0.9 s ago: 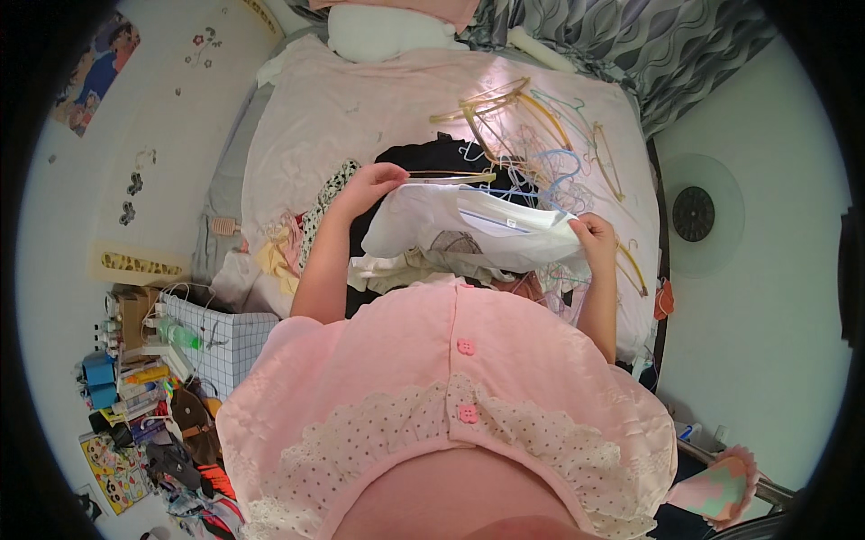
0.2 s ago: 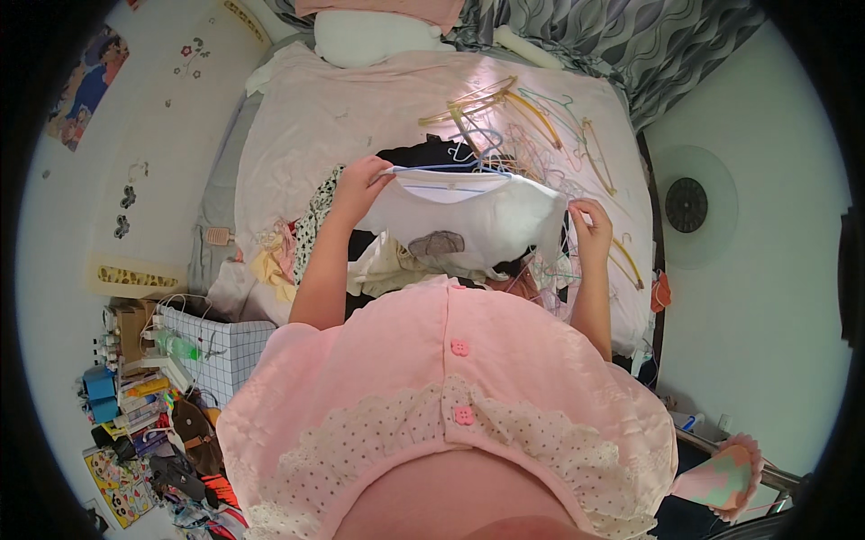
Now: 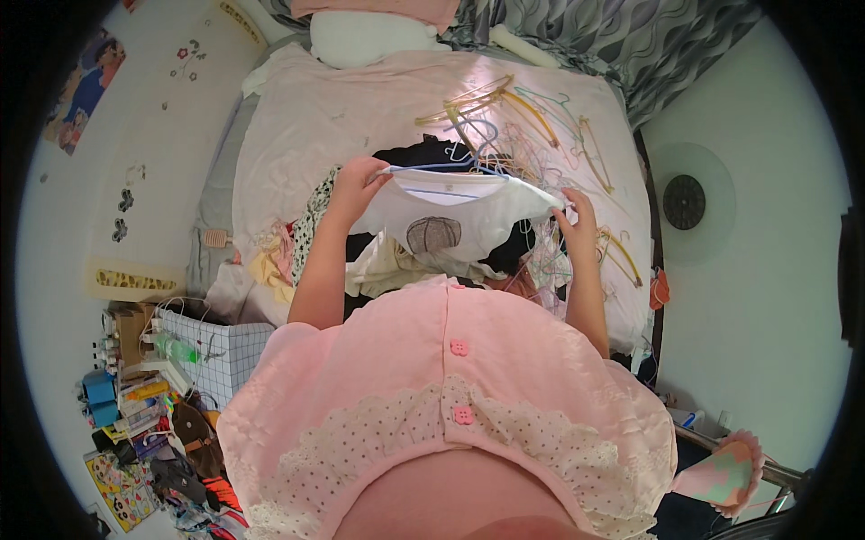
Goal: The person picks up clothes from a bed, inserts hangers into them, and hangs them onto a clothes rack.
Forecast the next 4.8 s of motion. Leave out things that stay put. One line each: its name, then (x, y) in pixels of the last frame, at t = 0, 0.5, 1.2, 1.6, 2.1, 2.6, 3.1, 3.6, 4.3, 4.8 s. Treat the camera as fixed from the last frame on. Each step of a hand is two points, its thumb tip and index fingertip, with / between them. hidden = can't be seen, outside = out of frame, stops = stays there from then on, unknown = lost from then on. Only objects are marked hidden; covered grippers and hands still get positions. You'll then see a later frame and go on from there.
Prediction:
white T-shirt with gray print: (457, 219) (455, 229) (460, 228) (465, 221) (466, 222) (475, 230) (467, 232) (468, 227) (461, 226) (457, 229)
light blue hanger: (473, 165) (475, 188) (483, 177) (503, 164) (528, 170) (508, 176) (487, 166) (485, 163) (491, 161) (497, 171)
left hand: (389, 175)/(384, 167) (391, 193)/(389, 184) (414, 186)/(415, 178) (408, 193)/(408, 177) (387, 185)/(384, 173) (414, 195)/(414, 187) (399, 188)/(393, 182) (395, 179)/(388, 178) (407, 170)/(404, 166) (400, 171)/(392, 172)
right hand: (560, 205)/(564, 196) (538, 218)/(541, 209) (526, 212)/(533, 223) (552, 207)/(555, 208) (564, 213)/(565, 215) (553, 216)/(556, 217) (546, 215)/(544, 217) (568, 220)/(563, 223) (563, 229)/(563, 231) (558, 237)/(558, 235)

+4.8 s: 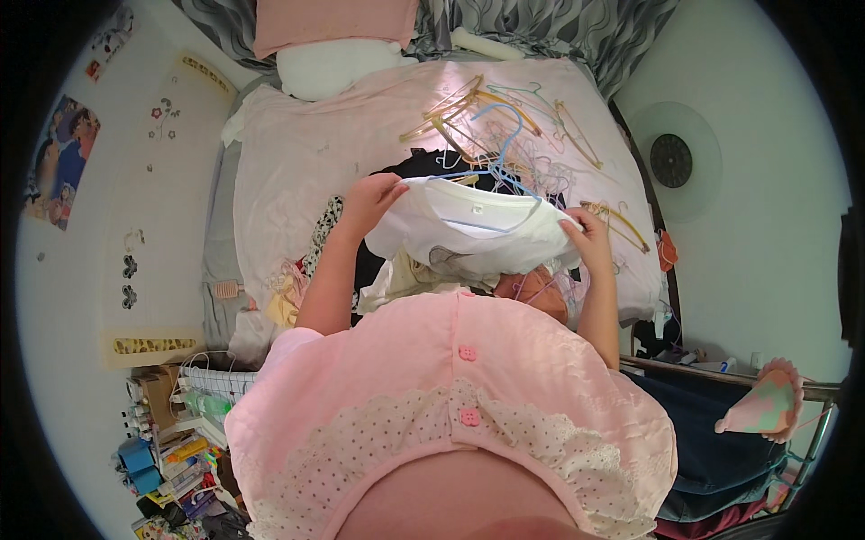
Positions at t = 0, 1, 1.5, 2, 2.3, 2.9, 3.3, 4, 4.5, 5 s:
white T-shirt with gray print: (470, 232) (535, 267) (552, 407) (525, 496) (481, 516) (461, 518) outside outside outside outside
light blue hanger: (496, 170) (653, 243) (634, 433) (584, 534) (527, 514) (511, 531) outside outside outside outside
left hand: (405, 187)/(396, 190) (467, 216)/(462, 189) (502, 349)/(509, 327) (522, 432)/(542, 409) (514, 465)/(535, 464) (507, 495)/(514, 493) (532, 531)/(537, 530) outside outside outside
right hand: (565, 220)/(565, 219) (651, 334)/(650, 335) (598, 490)/(598, 490) outside outside outside outside outside outside outside

